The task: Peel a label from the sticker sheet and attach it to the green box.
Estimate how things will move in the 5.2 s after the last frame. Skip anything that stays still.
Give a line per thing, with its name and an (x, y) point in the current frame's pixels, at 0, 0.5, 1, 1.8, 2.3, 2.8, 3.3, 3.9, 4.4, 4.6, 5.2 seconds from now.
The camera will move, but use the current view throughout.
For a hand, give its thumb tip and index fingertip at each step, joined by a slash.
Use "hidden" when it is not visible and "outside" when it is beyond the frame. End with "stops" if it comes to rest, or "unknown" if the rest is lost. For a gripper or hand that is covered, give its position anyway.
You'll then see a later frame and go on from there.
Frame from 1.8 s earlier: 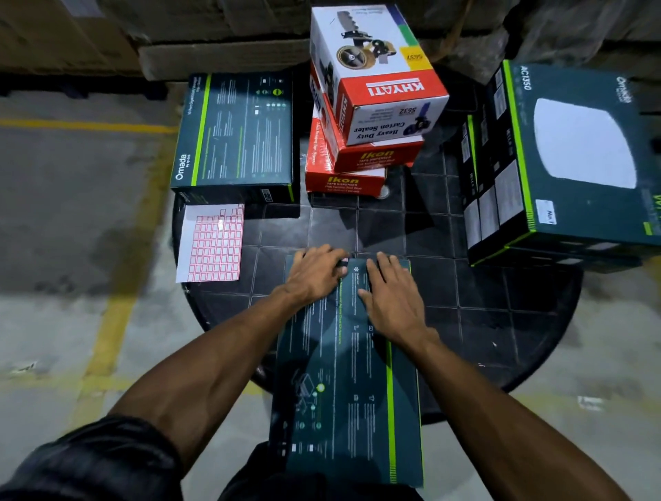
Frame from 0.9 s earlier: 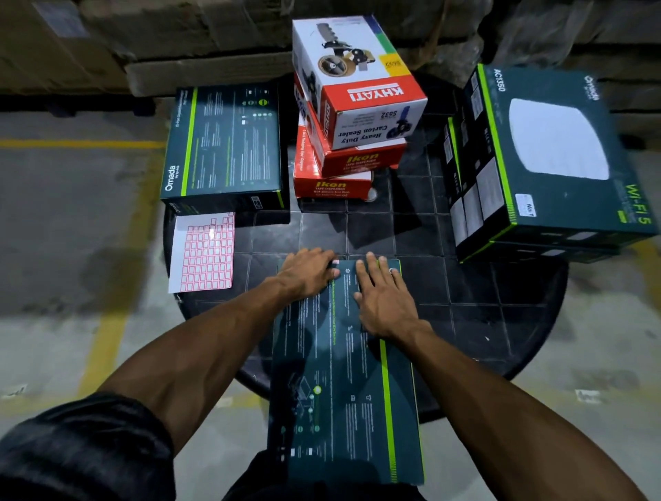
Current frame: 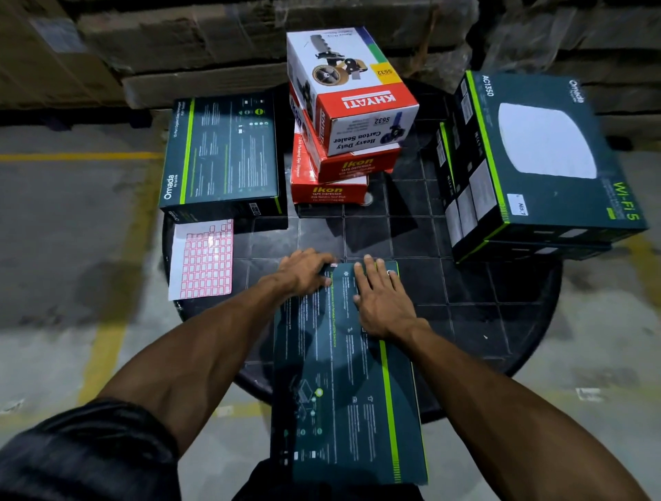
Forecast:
flat green Omada box: (348, 370) (348, 370) (348, 370) (348, 370) (348, 370) (348, 370) (344, 368) (332, 301) (334, 296) (333, 295) (340, 279)
left hand: (332, 278)/(336, 262) (332, 279)/(334, 261) (333, 279)/(326, 265) (333, 279)/(334, 261) (331, 281)/(335, 262) (330, 281)/(309, 272) (306, 361)/(287, 316) (300, 294)/(286, 260) (288, 393)/(278, 338) (281, 388)/(278, 339) (299, 367)/(290, 321)
right hand: (357, 293)/(360, 259) (358, 293)/(361, 259) (358, 292)/(361, 259) (358, 293)/(361, 259) (358, 293)/(361, 259) (358, 293)/(360, 260) (367, 336)/(386, 309) (359, 295)/(381, 271) (342, 378)/(380, 327) (349, 407)/(375, 341) (366, 372)/(380, 326)

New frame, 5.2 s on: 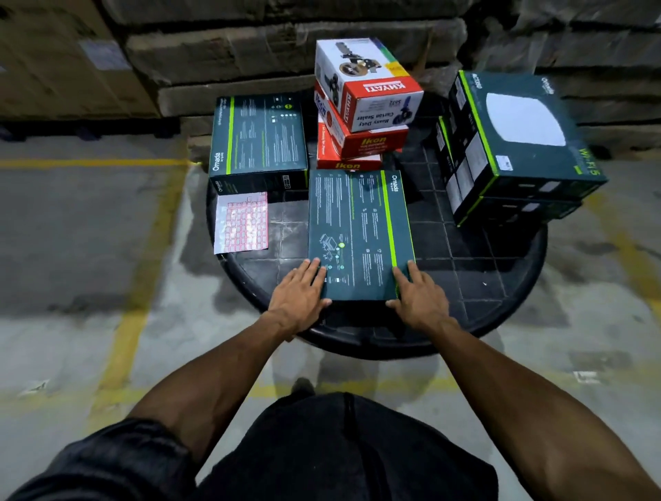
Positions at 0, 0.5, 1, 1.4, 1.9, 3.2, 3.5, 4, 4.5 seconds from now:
sheet of red-and-white stickers: (241, 222) (241, 222) (243, 223) (249, 229) (250, 250) (250, 253) (251, 254) (250, 254) (240, 263)
left hand: (331, 295)/(323, 260) (290, 301)/(280, 276) (231, 234)/(229, 223) (233, 226)/(233, 209) (236, 234)/(233, 214) (241, 239)/(236, 213) (241, 240)/(236, 215) (242, 242)/(236, 216) (236, 235)/(232, 218)
right hand: (386, 301)/(396, 266) (351, 290)/(354, 282) (265, 229)/(270, 224) (261, 213)/(264, 216) (251, 215)/(256, 210) (250, 214)/(250, 214) (249, 218)/(249, 218) (256, 210)/(256, 205) (256, 224)/(265, 211)

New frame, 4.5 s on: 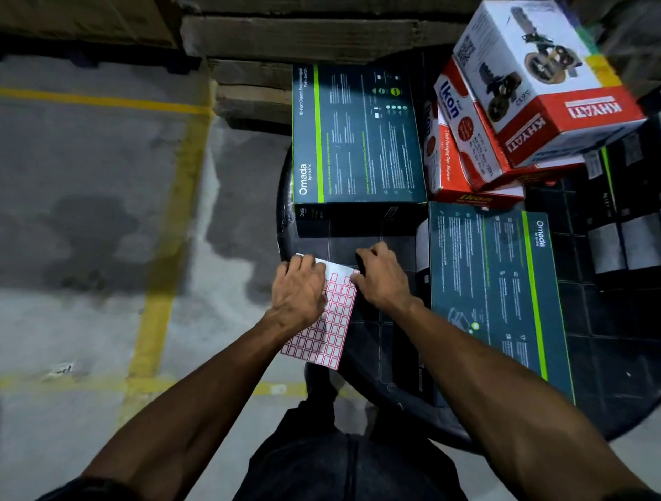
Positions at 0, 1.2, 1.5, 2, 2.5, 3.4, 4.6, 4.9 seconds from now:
sheet of red-and-white stickers: (321, 311) (344, 310) (383, 322) (419, 358) (448, 381) (435, 374) (343, 297) (344, 280)
small red-and-white label: hidden (368, 264) (403, 273) (447, 307) (455, 327) (404, 316) hidden hidden
left hand: (328, 289)/(321, 261) (346, 285)/(349, 249) (393, 288)/(396, 269) (442, 311)/(438, 294) (451, 332)/(450, 319) (403, 314)/(403, 314) (323, 255)/(324, 256) (319, 268)/(321, 274)
right hand: (351, 272)/(360, 250) (365, 276)/(366, 272) (404, 283)/(398, 280) (451, 315)/(454, 319) (461, 329)/(464, 334) (442, 326)/(440, 335) (362, 267)/(358, 264) (379, 243)/(382, 228)

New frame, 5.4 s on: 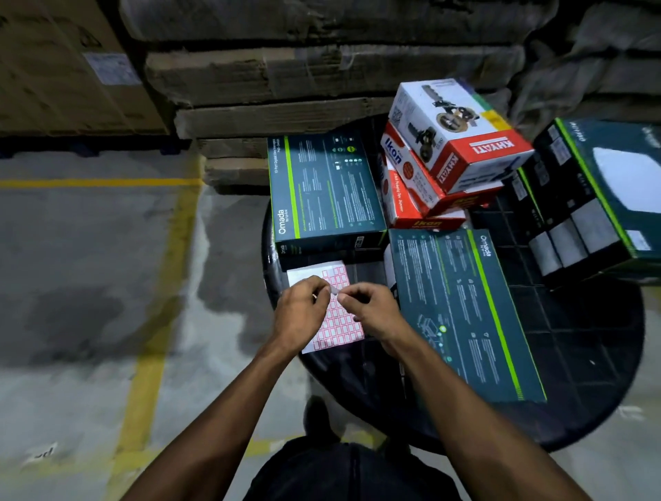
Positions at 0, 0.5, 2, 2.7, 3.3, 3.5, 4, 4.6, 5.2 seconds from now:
flat green Omada box: (459, 313) (459, 313) (478, 325) (486, 329) stops
small red-and-white label: (335, 291) (379, 302) (514, 404) hidden hidden hidden hidden (502, 415) (502, 414)
left hand: (326, 285)/(331, 290) (374, 301)/(378, 307) (476, 417)/(468, 396) (478, 415)/(470, 395) (480, 418)/(470, 396) (478, 417)/(470, 394) (478, 416)/(470, 390) (476, 417)/(468, 394) (470, 417)/(462, 391)
right hand: (339, 296)/(337, 297) (382, 304)/(380, 307) (518, 406)/(524, 407) (505, 422)/(510, 419) (514, 416)/(517, 409) (511, 422)/(519, 421) (507, 421)/(511, 419) (518, 423)/(519, 435) (498, 412)/(508, 424)

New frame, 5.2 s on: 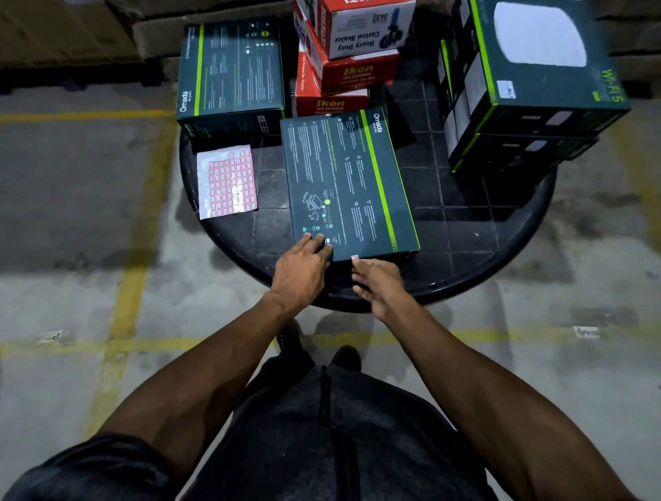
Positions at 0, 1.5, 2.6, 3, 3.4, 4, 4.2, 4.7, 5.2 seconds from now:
left hand: (325, 261)/(327, 244) (325, 259)/(329, 241) (326, 258)/(329, 240) (328, 272)/(333, 257) stops
right hand: (352, 258)/(354, 264) (351, 255)/(352, 262) (351, 254)/(353, 264) (358, 267)/(357, 269) (357, 266)/(356, 267) (352, 264)/(355, 266) (352, 263)/(353, 266) (351, 263)/(353, 266) (354, 261)/(364, 274)

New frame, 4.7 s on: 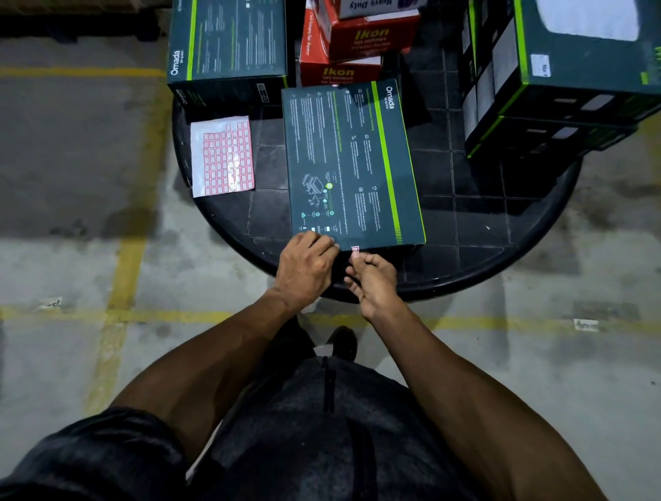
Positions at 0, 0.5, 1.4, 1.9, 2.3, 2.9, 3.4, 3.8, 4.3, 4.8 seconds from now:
left hand: (329, 251)/(333, 248) (329, 250)/(333, 247) (355, 251)/(336, 227) (358, 247)/(338, 228) (349, 257)/(337, 230) (359, 241)/(318, 201) (353, 238)/(318, 201) (354, 238)/(326, 204) (357, 247)/(326, 218) (355, 250)/(325, 223)
right hand: (351, 253)/(353, 257) (355, 251)/(364, 266) (391, 273)/(384, 237) (392, 282)/(382, 240) (390, 270)/(379, 228) (394, 275)/(381, 237) stops

